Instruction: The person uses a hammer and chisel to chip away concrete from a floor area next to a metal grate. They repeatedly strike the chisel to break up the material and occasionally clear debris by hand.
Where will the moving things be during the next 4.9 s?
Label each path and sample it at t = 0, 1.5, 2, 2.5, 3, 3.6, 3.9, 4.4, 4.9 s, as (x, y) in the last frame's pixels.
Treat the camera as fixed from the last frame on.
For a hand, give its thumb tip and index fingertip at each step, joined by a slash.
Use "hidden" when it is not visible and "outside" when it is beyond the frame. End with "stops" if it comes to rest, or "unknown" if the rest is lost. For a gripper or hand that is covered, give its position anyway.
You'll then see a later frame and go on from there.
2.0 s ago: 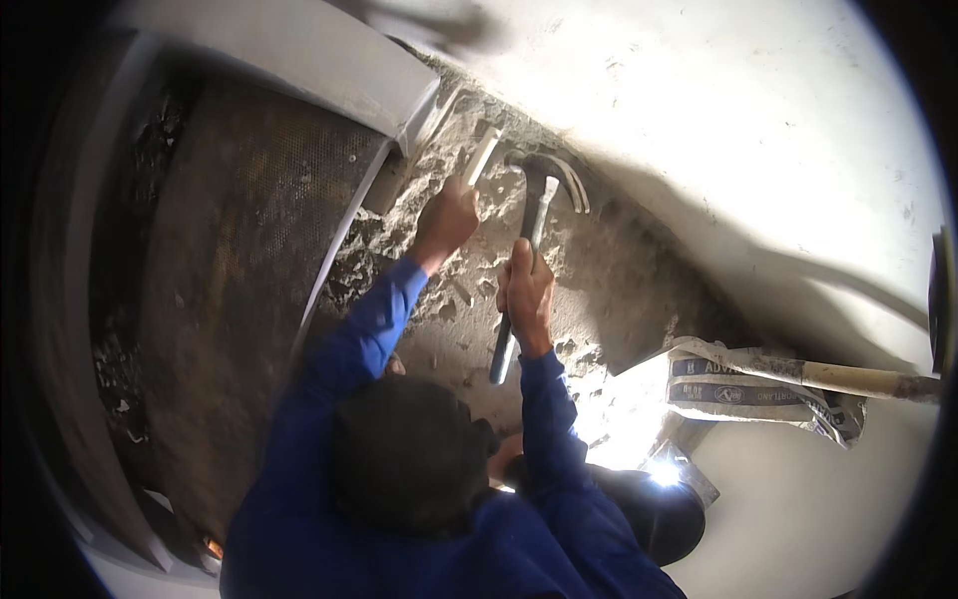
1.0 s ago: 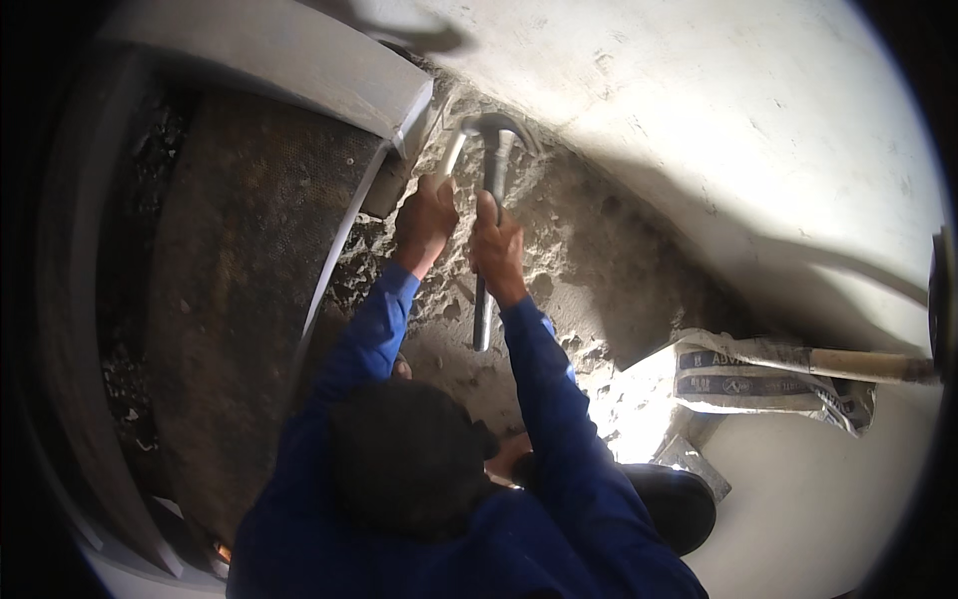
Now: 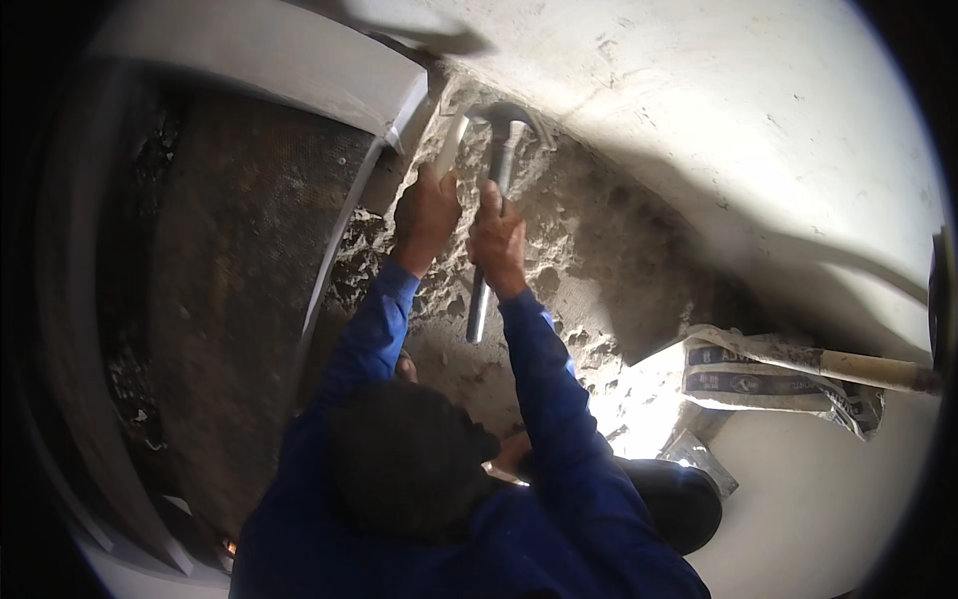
claw hammer: (493, 198) (517, 174) (521, 182) (524, 184) (495, 195) (511, 256) (507, 244) (491, 209) (510, 201)
right hand: (488, 189)/(477, 222) (501, 171)/(486, 200) (510, 182)/(497, 211) (507, 177)/(491, 195) (480, 167)/(478, 193) (506, 243)/(494, 273) (501, 230)/(489, 264) (490, 195)/(475, 227) (508, 187)/(491, 223)

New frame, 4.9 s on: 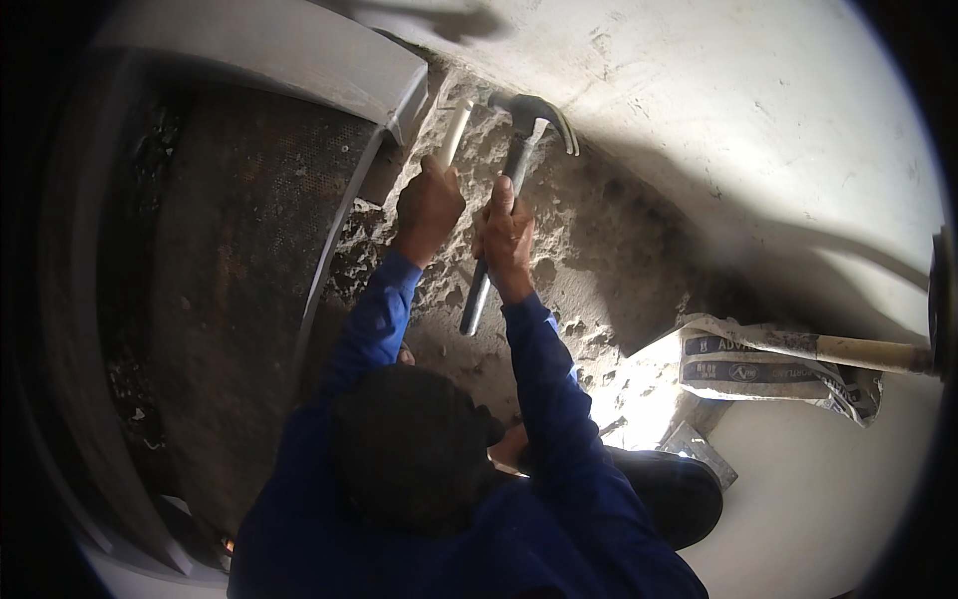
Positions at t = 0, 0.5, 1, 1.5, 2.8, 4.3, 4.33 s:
claw hammer: (507, 192) (484, 194) (507, 186) (481, 192) (497, 203) (503, 209) (503, 211)
chisel with white sleeve: (446, 156) (440, 162) (440, 160) (432, 163) (437, 167) stops
left hand: (454, 170)/(435, 171) (447, 173)/(429, 174) (445, 171)/(430, 172) (441, 170)/(430, 173) (445, 180)/(427, 186) (441, 188)/(422, 193) (441, 187)/(422, 192)
right hand: (505, 177)/(489, 213) (483, 174)/(475, 212) (498, 176)/(479, 211) (468, 174)/(469, 191) (492, 190)/(475, 224) (500, 193)/(479, 228) (500, 195)/(478, 230)

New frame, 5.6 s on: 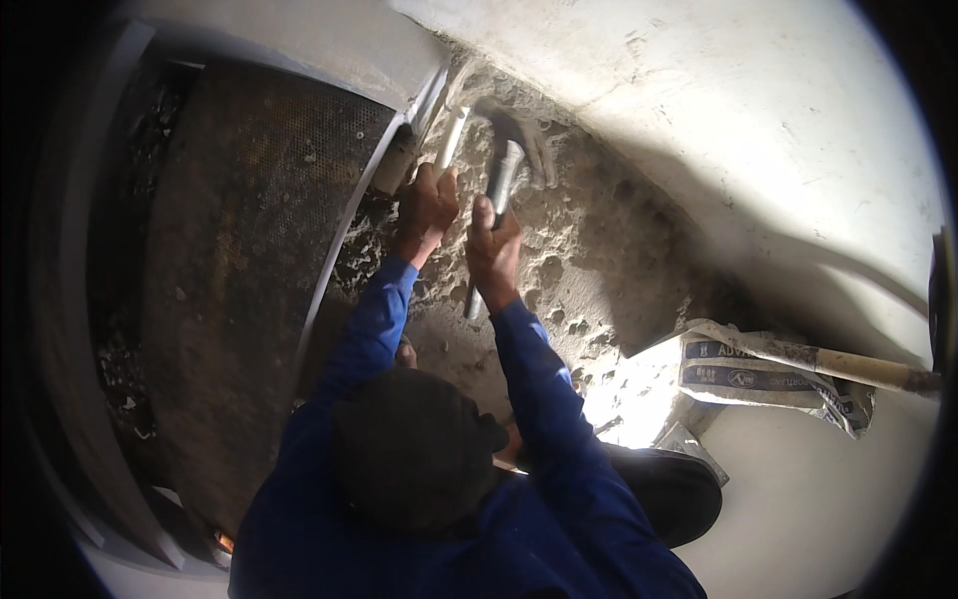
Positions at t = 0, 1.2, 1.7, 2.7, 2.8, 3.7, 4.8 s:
claw hammer: (497, 198) (499, 196) (519, 191) (503, 185) (516, 199) (521, 213) (528, 191)
right hand: (480, 194)/(475, 213) (491, 187)/(482, 214) (500, 183)/(486, 207) (490, 176)/(491, 191) (504, 192)/(499, 215) (520, 207)/(498, 235) (521, 176)/(498, 211)

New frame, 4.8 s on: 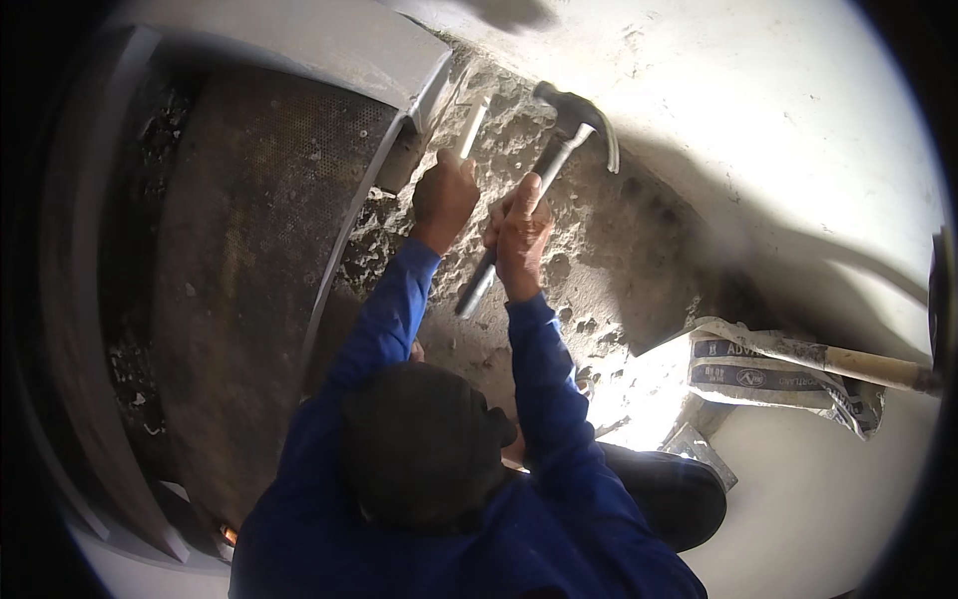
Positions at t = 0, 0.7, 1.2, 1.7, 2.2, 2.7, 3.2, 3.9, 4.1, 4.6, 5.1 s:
claw hammer: (533, 187) (528, 200) (543, 190) (539, 169) (547, 165) (538, 176) (532, 171) (561, 156) (518, 155) (542, 145) (553, 186)
left hand: (470, 164)/(451, 165) (473, 163)/(453, 163) (473, 145)/(452, 152) (475, 144)/(457, 152) (475, 160)/(454, 155) (472, 153)/(451, 157) stops
right hand: (525, 173)/(504, 208) (529, 186)/(515, 219) (545, 183)/(523, 216) (526, 158)/(502, 181) (550, 162)/(521, 189) (530, 162)/(508, 199) (530, 158)/(506, 183) (543, 153)/(523, 181) (503, 139)/(506, 161) (534, 133)/(522, 163) (547, 173)/(531, 203)

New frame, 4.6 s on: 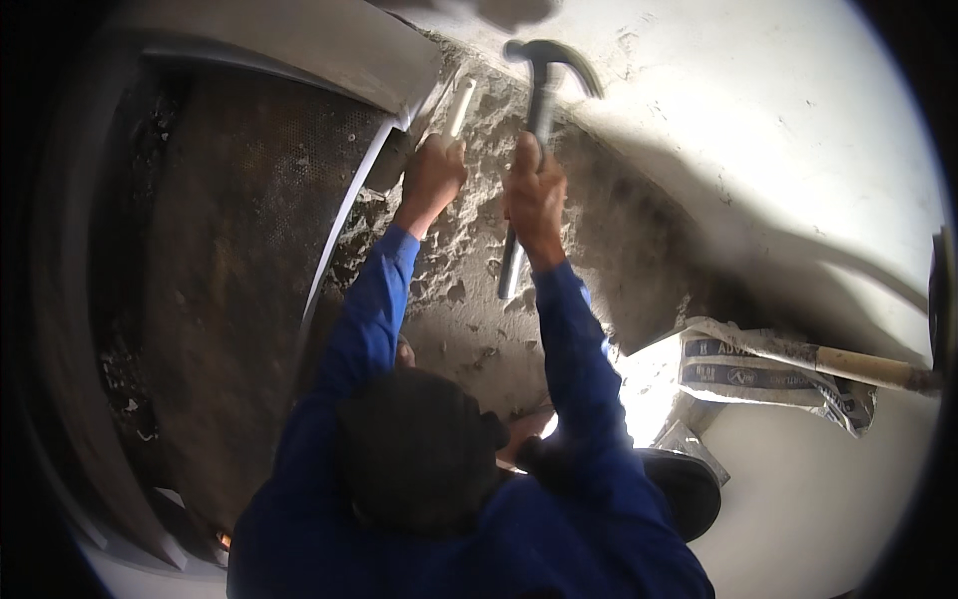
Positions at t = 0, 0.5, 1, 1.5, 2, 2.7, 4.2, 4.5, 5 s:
claw hammer: (533, 147) (543, 188) (538, 221) (546, 142) (522, 143) (542, 240) (516, 274) (524, 270) (556, 197)
chisel with white sleeve: (451, 135) (452, 139) (458, 135) (453, 129) (456, 128) (482, 185) (424, 210) (444, 221) (444, 199)
left hand: (462, 143)/(447, 153) (460, 150)/(443, 154) (469, 143)/(449, 152) (466, 133)/(449, 143) (467, 132)/(452, 143) (485, 192)/(469, 186) (429, 234)/(418, 223) (448, 244)/(436, 239) (464, 204)/(460, 202)
right hand: (524, 135)/(512, 165) (537, 175)/(521, 205) (536, 208)/(521, 242) (525, 141)/(512, 167) (508, 130)/(505, 143) (531, 225)/(519, 250) (517, 245)/(502, 258) (521, 248)/(511, 260) (541, 202)/(529, 212)

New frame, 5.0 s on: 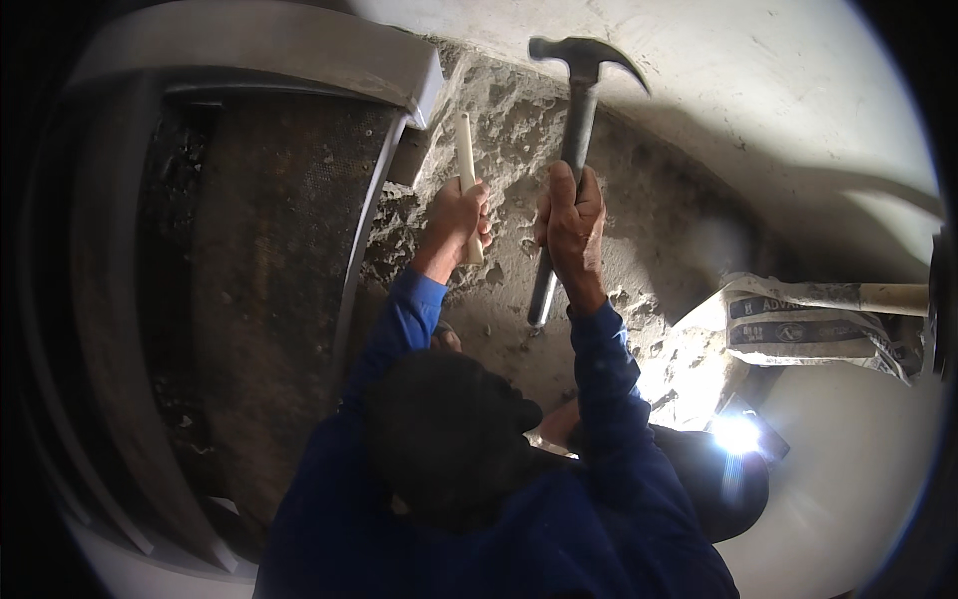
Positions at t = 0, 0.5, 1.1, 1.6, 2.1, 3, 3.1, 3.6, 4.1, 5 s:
claw hammer: (570, 165) (566, 155) (554, 155) (515, 177) (571, 210) (547, 226) (540, 227) (524, 237) (524, 228) (505, 249)
chisel with white sleeve: (469, 186) (477, 187) (474, 182) (472, 178) (471, 182) (453, 239) (449, 238) (430, 257) (454, 240) (430, 236)
left hand: (488, 187)/(484, 187) (494, 189)/(489, 189) (495, 172)/(489, 174) (489, 175)/(488, 175) (485, 169)/(479, 174) (458, 260)/(448, 253) (455, 256)/(445, 250) (438, 271)/(432, 274) (460, 257)/(447, 250) (431, 253)/(420, 256)
right hand: (556, 171)/(548, 184) (548, 153)/(545, 168) (533, 147)/(533, 162) (509, 161)/(523, 171) (554, 200)/(557, 217) (531, 214)/(534, 230) (524, 216)/(527, 233) (508, 229)/(514, 246) (509, 237)/(518, 248) (480, 243)/(482, 257)

